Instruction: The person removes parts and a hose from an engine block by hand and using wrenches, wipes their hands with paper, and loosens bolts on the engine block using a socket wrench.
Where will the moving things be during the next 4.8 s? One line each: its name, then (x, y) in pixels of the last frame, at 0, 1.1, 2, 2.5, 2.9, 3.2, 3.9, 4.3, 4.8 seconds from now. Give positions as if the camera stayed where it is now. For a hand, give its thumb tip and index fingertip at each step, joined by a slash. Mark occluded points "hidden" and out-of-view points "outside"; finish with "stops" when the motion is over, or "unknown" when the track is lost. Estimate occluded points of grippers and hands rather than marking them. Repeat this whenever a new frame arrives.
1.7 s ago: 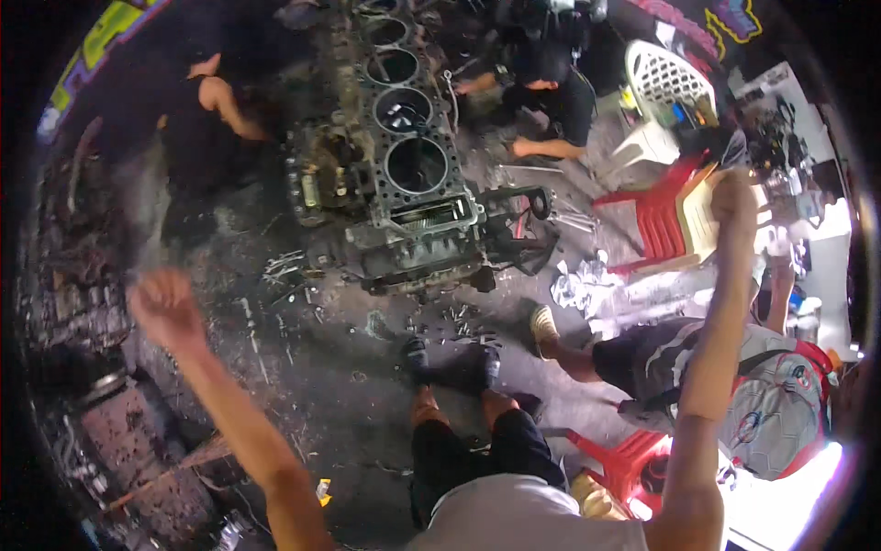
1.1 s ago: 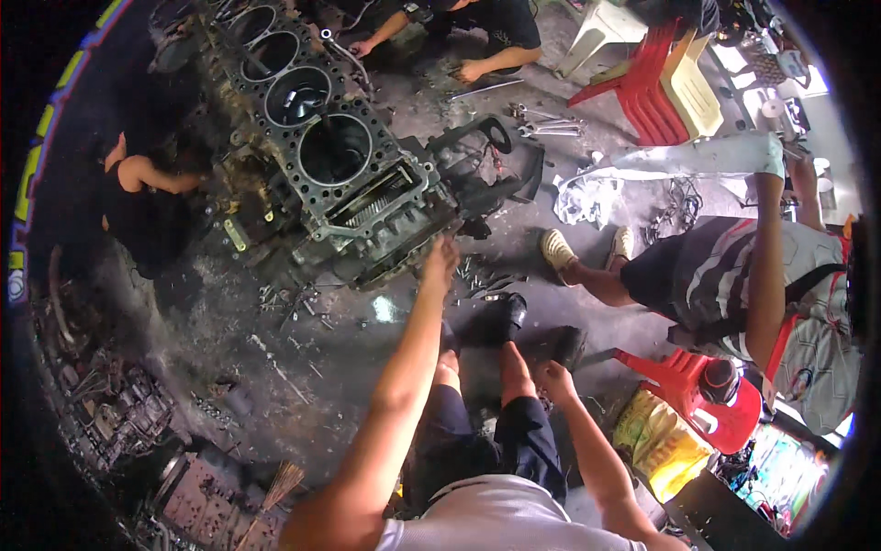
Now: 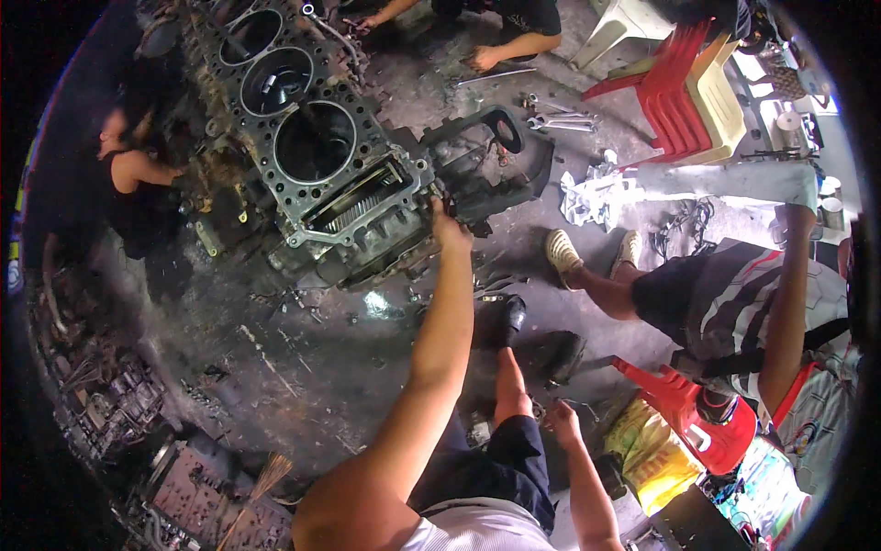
left hand: (427, 193)/(440, 185) (413, 197)/(438, 187) (414, 198)/(434, 186) (407, 199)/(420, 191) (426, 200)/(437, 192) (427, 203)/(442, 193) (426, 195)/(440, 185) stops
right hand: (547, 406)/(545, 407) (527, 396)/(526, 395) (538, 395)/(541, 395) (552, 373)/(551, 374) (488, 322)/(485, 317) (492, 345)/(488, 339) (483, 374)/(489, 363) (495, 381)/(496, 377) (488, 381)/(493, 377)

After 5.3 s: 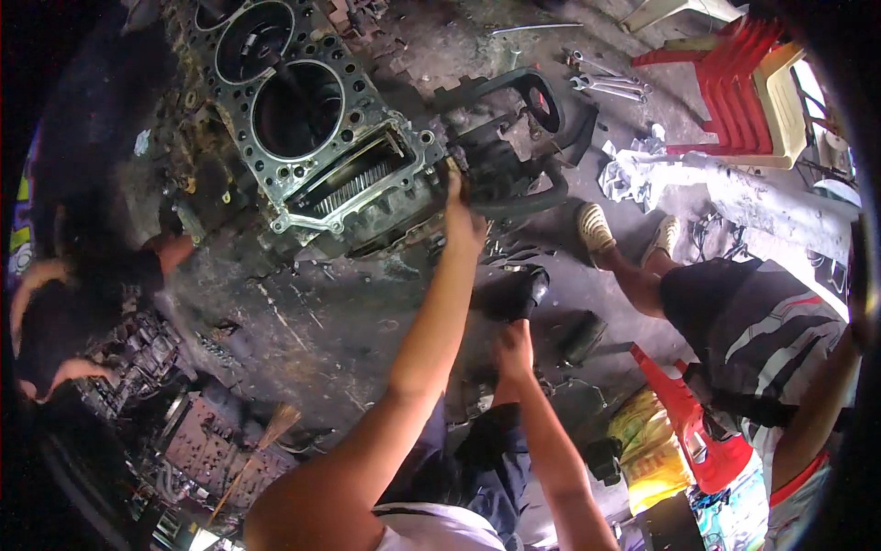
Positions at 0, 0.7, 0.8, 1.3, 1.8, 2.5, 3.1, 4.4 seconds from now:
left hand: (452, 176)/(465, 170) (364, 178)/(334, 149) (347, 179)/(318, 152) (354, 183)/(331, 157) stops
right hand: (495, 335)/(498, 327) (463, 169)/(465, 174) (448, 166)/(451, 171) (451, 170)/(447, 175) (459, 170)/(452, 167) (451, 179)/(453, 175) (458, 175)/(454, 173) (455, 168)/(463, 165)

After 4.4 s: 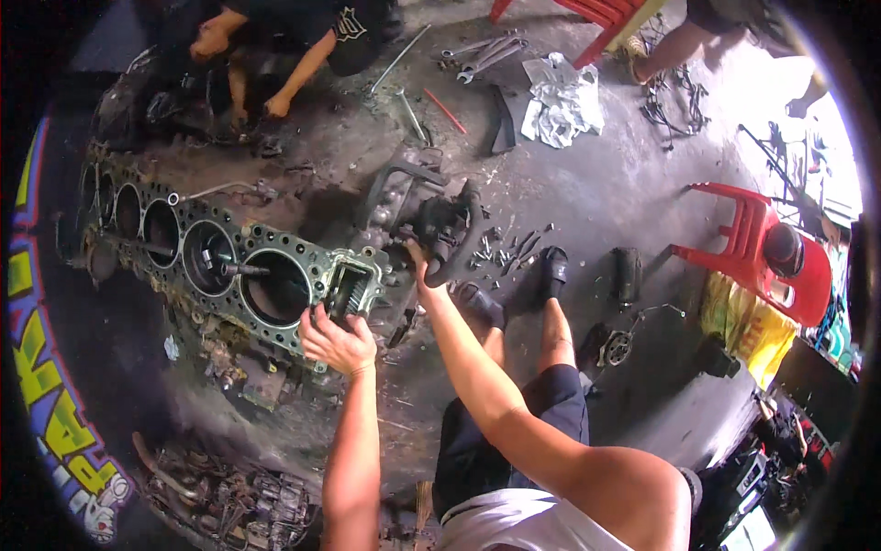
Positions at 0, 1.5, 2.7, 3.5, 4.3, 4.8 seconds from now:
right hand: (410, 236)/(415, 227) (412, 247)/(417, 242) (410, 241)/(418, 235) (535, 213)/(534, 215) (505, 114)/(503, 113) (473, 154)/(469, 151)

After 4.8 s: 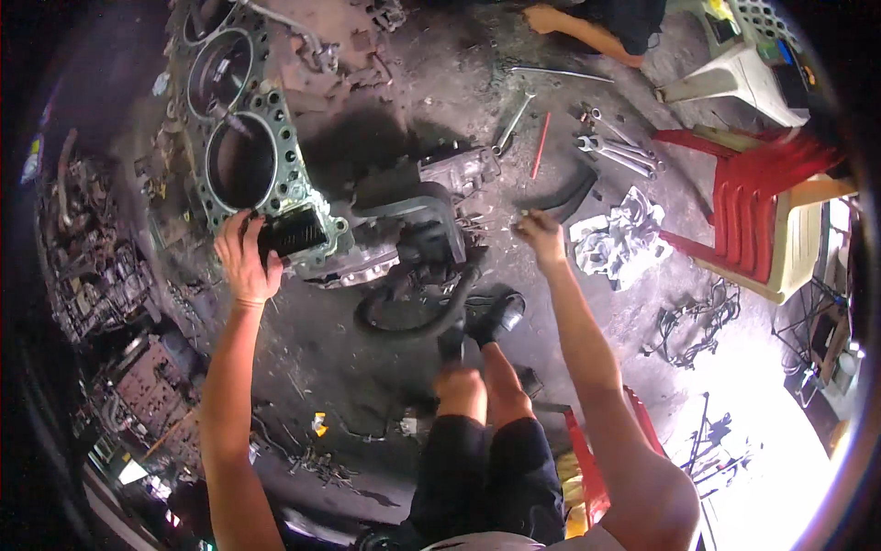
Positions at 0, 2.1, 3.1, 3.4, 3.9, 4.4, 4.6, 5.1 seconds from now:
long steel socket wrench: (562, 73) (562, 73) (612, 218) (580, 238) (547, 216) (535, 223) (535, 225) (544, 232)
left hand: (280, 242)/(264, 208) (622, 208)/(610, 193) (533, 205)/(524, 203) (529, 220)/(519, 216) (505, 228)/(495, 210) (493, 228)/(483, 218) (488, 230)/(478, 223) (503, 215)/(500, 211)
right hand: (532, 216)/(531, 208) (588, 104)/(580, 88) (647, 236)/(643, 222) (622, 229)/(626, 224) (578, 197)/(593, 189) (568, 208)/(586, 199) (565, 208)/(580, 201) (554, 220)/(580, 217)

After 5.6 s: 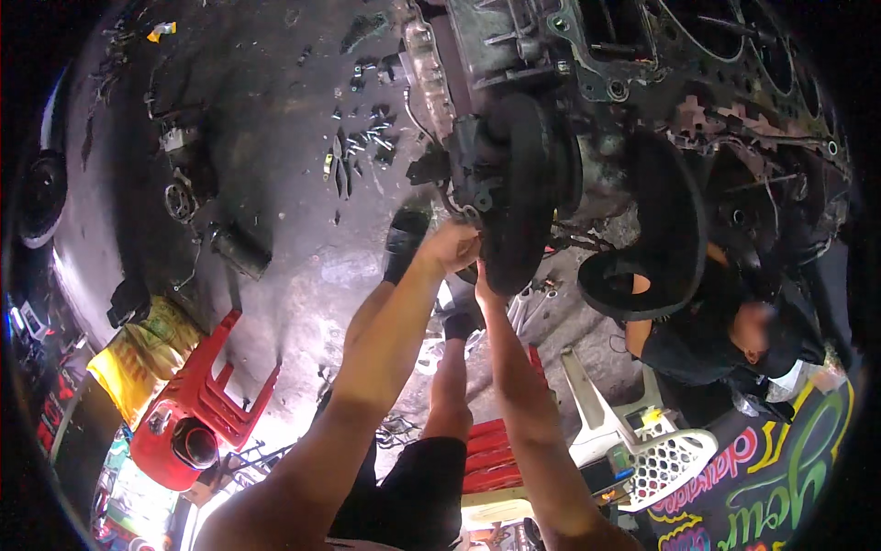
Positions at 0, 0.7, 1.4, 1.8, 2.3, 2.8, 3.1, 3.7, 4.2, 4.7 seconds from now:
long steel socket wrench: (479, 264) (498, 266) (516, 268) (516, 277) (529, 292) (533, 289) (528, 293) (560, 294) (540, 311) (560, 358)
left hand: (481, 239)/(476, 238) (468, 230)/(463, 235) (493, 239)/(497, 224) (494, 232)/(504, 223) (496, 227)/(513, 225) (511, 224)/(527, 225) (522, 214)/(549, 215) (524, 262)/(537, 265) (497, 254)/(512, 275) (514, 223)/(532, 219)
right hand: (478, 252)/(482, 258) (489, 219)/(494, 212) (509, 268)/(514, 272) (507, 297)/(516, 315) (522, 335)/(528, 348) (528, 326)/(532, 332) (508, 344)/(514, 358) (547, 391)/(558, 383) (537, 407)/(538, 419) (551, 504)/(547, 483)

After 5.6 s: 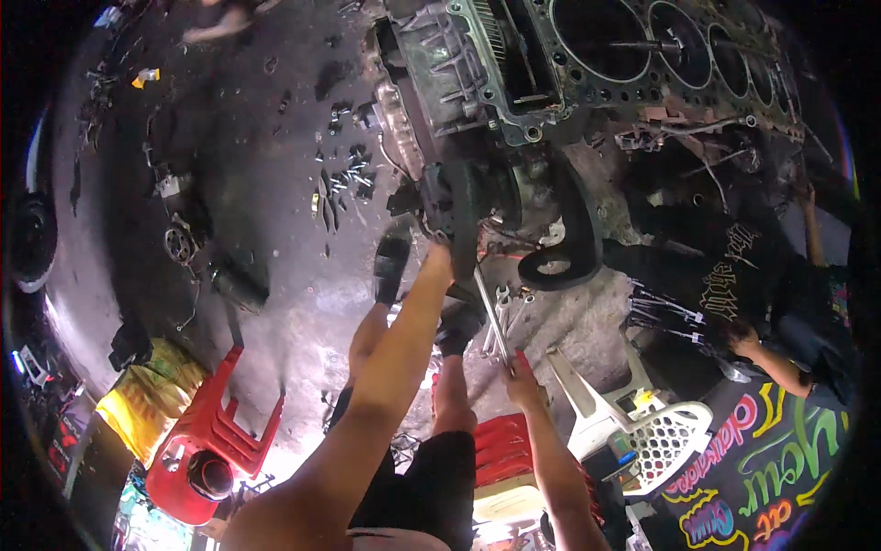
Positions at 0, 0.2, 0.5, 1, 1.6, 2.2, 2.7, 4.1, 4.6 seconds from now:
long steel socket wrench: (490, 310) (507, 296) (492, 286) (453, 259) (444, 251) (443, 251) hidden (533, 356) (510, 335)
left hand: (448, 227)/(463, 227) (478, 236)/(493, 236) (470, 231)/(484, 227) (451, 226)/(443, 210) (449, 247)/(455, 229) (419, 256)/(429, 241) (497, 261)/(488, 241) (482, 231)/(503, 251) (419, 248)/(429, 260)
right hand: (499, 363)/(504, 352) (503, 328)/(508, 325) (485, 301)/(489, 296) (447, 273)/(453, 269) (442, 252)/(445, 249) (445, 250)/(450, 245) (441, 243)/(440, 238) (575, 435)/(558, 391) (512, 367)/(513, 356)

